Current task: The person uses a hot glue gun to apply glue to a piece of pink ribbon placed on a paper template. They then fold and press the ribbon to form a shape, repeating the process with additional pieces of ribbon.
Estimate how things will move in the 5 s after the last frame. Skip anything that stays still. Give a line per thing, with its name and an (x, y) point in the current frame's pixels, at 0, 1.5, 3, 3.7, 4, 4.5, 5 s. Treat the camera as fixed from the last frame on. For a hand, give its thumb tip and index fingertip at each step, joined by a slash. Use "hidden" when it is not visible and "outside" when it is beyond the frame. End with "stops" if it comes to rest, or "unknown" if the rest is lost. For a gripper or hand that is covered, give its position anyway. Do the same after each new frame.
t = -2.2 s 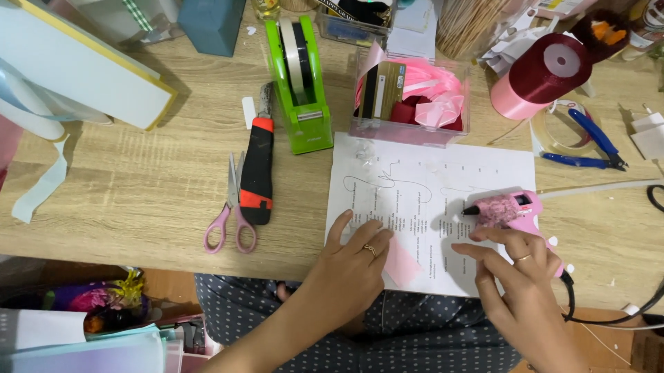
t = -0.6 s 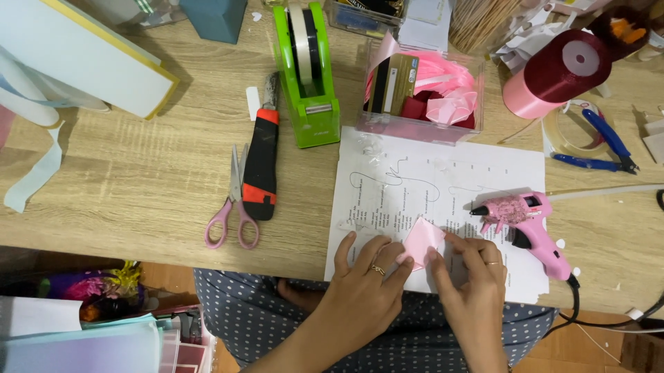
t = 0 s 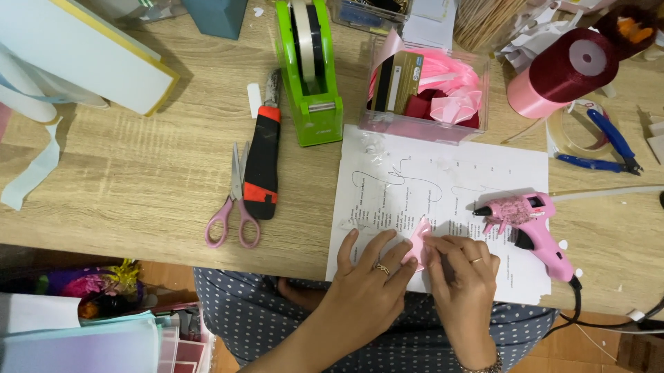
pink ribbon piece: (418, 245) (422, 253) (428, 257) (415, 252) (416, 250) (421, 259) (423, 288)
left hand: (402, 281)/(410, 263) (402, 285)/(411, 267) (399, 288)/(415, 265) (427, 263)/(429, 260) (432, 277)/(429, 247) (426, 271)/(434, 263) (423, 297)/(425, 297)
right hand: (430, 250)/(426, 237) (432, 250)/(429, 235) (449, 261)/(439, 245) (430, 295)/(429, 260) (431, 294)/(429, 260) (449, 302)/(452, 256) (464, 329)/(451, 333)

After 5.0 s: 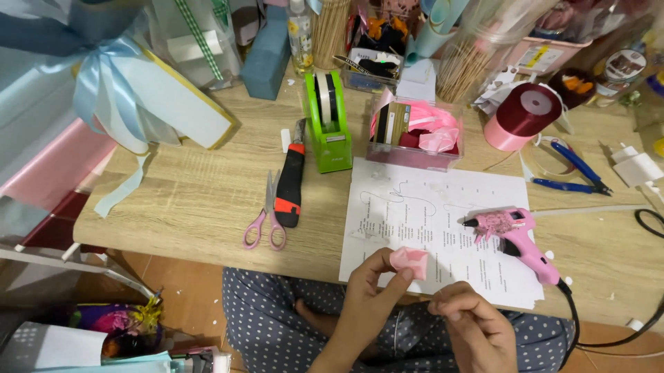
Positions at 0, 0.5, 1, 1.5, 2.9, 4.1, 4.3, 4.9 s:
pink hot glue gun: (513, 229) (513, 229) (513, 229) (513, 229) (513, 229) (589, 207) (548, 215) (534, 215)
pink ribbon piece: (410, 262) (450, 290) (438, 369) outside (437, 135) (404, 186) (418, 175) (438, 134)
left hand: (410, 268)/(413, 272) (446, 310)/(445, 309) outside outside (431, 148)/(423, 162) (398, 194)/(390, 204) (408, 180)/(409, 185) (416, 127)/(440, 94)
right hand: (452, 309)/(441, 311) (491, 365)/(476, 360) outside/(494, 347) outside/(605, 361) (629, 223)/(620, 231) (602, 244)/(612, 221) (567, 252)/(576, 229) (552, 250)/(555, 219)

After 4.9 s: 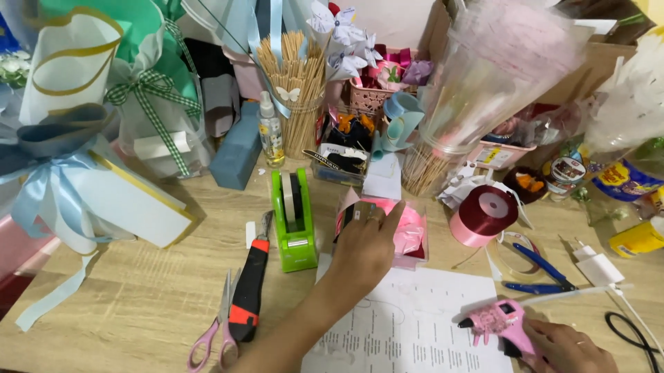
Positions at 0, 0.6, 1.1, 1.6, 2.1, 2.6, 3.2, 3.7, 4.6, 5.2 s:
pink hot glue gun: (505, 322) (452, 286) (452, 286) (452, 286) (452, 286) (452, 286) (483, 295) (433, 306) (376, 282) (385, 290)
pink ribbon piece: hidden hidden (382, 212) (398, 201) (399, 332) (415, 334) (407, 342) (403, 336) stops
left hand: (378, 233)/(399, 203) (348, 273)/(357, 240) (351, 276)/(358, 243) (350, 273)/(358, 243) (390, 307)/(393, 301) (390, 341)/(398, 336) (387, 359)/(386, 349) (387, 357)/(390, 337) (385, 359)/(385, 339) (384, 360)/(385, 341)
right hand: (530, 357)/(529, 320) (400, 224)/(391, 215) (391, 214)/(395, 216) (421, 197)/(415, 187) (404, 322)/(403, 314) (545, 340)/(551, 336) (538, 368)/(546, 352) outside (449, 360)/(451, 357) (466, 363)/(462, 353)

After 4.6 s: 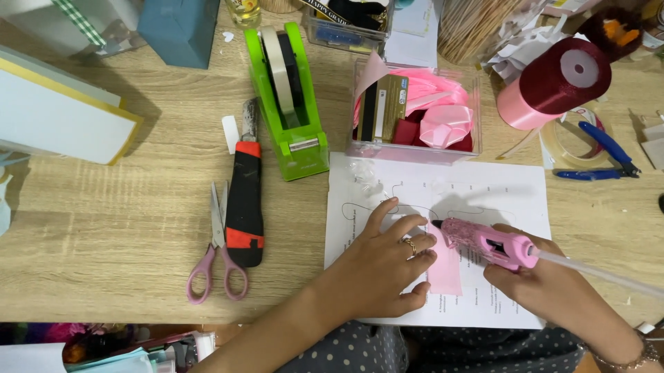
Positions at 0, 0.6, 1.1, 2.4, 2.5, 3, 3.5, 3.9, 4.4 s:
pink hot glue gun: (494, 246) (501, 251) (517, 248) (499, 294) (499, 294) (504, 299) (527, 298) (525, 300) (545, 269)
pink ribbon piece: (444, 260) (444, 258) (443, 258) (440, 239) stops
left hand: (428, 284)/(423, 260) (425, 284)/(423, 262) (424, 281)/(423, 260) (412, 271)/(419, 264) stops
right hand: (496, 273)/(498, 270) (513, 274)/(508, 262) (523, 276)/(520, 270) (500, 312)/(481, 290) (501, 312)/(494, 302) (509, 320)/(499, 304) (526, 320)/(513, 307) (524, 321)/(504, 303) (557, 303)/(540, 283)

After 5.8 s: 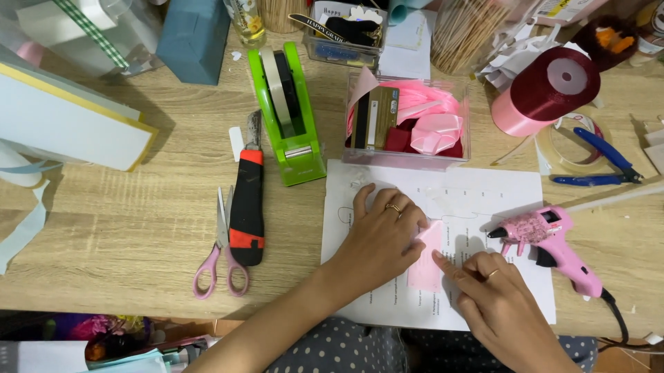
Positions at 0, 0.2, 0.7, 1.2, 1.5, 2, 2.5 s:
pink ribbon piece: (426, 257) (427, 260) (426, 261) (426, 261) (428, 262) (427, 265) (428, 271)
left hand: (413, 238)/(417, 228) (419, 238)/(419, 240) (420, 232)/(415, 241) (413, 244)/(416, 241) (409, 247)/(420, 241) (408, 252)/(421, 241) (413, 246)/(434, 237)
right hand: (463, 287)/(435, 252) (461, 288)/(436, 252) (470, 281)/(447, 251) (452, 268)/(433, 237) (474, 249)/(441, 215) (472, 255)/(437, 237) (455, 267)/(438, 240)

